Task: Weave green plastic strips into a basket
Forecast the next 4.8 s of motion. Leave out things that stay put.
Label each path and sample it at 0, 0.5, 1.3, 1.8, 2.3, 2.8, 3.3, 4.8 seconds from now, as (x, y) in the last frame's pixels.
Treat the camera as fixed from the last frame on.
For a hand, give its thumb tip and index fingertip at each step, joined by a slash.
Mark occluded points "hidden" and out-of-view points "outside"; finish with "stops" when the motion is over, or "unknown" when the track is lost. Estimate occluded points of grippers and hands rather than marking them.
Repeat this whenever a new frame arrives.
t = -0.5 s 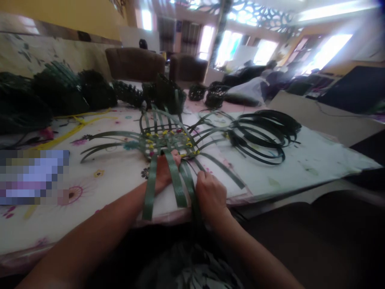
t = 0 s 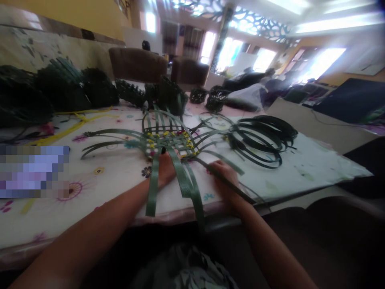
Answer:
partly woven green strip basket with yellow ties: (171, 144) (171, 146) (174, 146) (173, 145) (169, 144) (167, 144) (166, 143) (157, 146)
right hand: (215, 170)/(209, 171) (201, 163)/(196, 164) (199, 163)/(197, 168) (199, 164)/(195, 168) unknown

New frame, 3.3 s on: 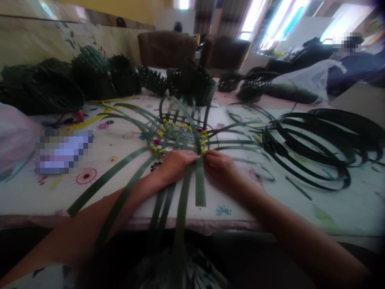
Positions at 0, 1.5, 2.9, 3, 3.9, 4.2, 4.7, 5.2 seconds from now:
partly woven green strip basket with yellow ties: (179, 138) (167, 141) (175, 139) (176, 139) (176, 138) (176, 138) (178, 139) (179, 137)
left hand: (193, 163)/(192, 165) (195, 163)/(194, 166) (195, 163)/(200, 163) (197, 164)/(200, 164) (195, 166)/(198, 165) (196, 165)/(194, 165) stops
right hand: (204, 162)/(204, 167) (176, 118)/(185, 129) (208, 140)/(213, 148) (214, 140)/(218, 148) unknown

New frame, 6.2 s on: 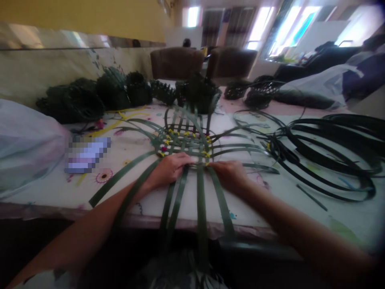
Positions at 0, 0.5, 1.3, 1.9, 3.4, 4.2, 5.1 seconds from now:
left hand: (186, 166)/(198, 165) (180, 166)/(187, 169) (184, 166)/(186, 168) (162, 166)/(171, 159) (197, 170)/(196, 171) stops

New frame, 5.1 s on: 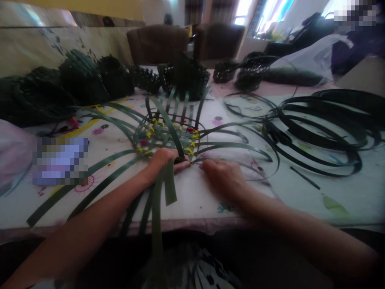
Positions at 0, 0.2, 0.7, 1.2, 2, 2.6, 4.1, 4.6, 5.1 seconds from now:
left hand: (187, 163)/(188, 163) (188, 164)/(188, 163) (188, 164)/(189, 162) (187, 164)/(188, 163) (188, 161)/(191, 150) (190, 155)/(192, 153) (188, 158)/(190, 158) (189, 160)/(190, 158) (187, 169)/(188, 165)
right hand: (210, 169)/(206, 173) (206, 168)/(204, 169) (204, 158)/(202, 163) (194, 157)/(192, 161) (192, 156)/(193, 160) (196, 160)/(194, 162) (213, 127)/(216, 131) (190, 158)/(190, 163) (192, 161)/(190, 165)

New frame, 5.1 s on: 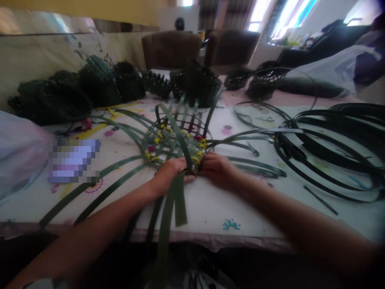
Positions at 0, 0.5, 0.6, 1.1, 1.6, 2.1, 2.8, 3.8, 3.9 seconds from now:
partly woven green strip basket with yellow ties: (176, 147) (177, 149) (176, 150) (181, 152) (179, 152) (182, 153) (182, 152) (183, 151) (185, 152)
left hand: (194, 178)/(195, 174) (167, 163)/(175, 159) (157, 169)/(166, 164) (121, 205)/(134, 196) (146, 173)/(138, 153) (156, 169)/(156, 171) (147, 144)/(158, 143) (197, 141)/(208, 133) (201, 143)/(211, 135)
right hand: (199, 170)/(197, 174) (198, 171)/(197, 173) (198, 170)/(197, 172) (208, 167)/(208, 167) (217, 168)/(215, 167) (212, 174)/(210, 177) stops

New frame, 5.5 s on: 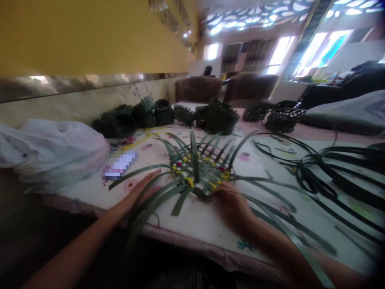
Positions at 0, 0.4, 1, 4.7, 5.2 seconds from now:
right hand: (215, 192)/(210, 196) (211, 197)/(207, 202) (210, 198)/(207, 199) (207, 187)/(211, 192) (206, 187)/(211, 190)

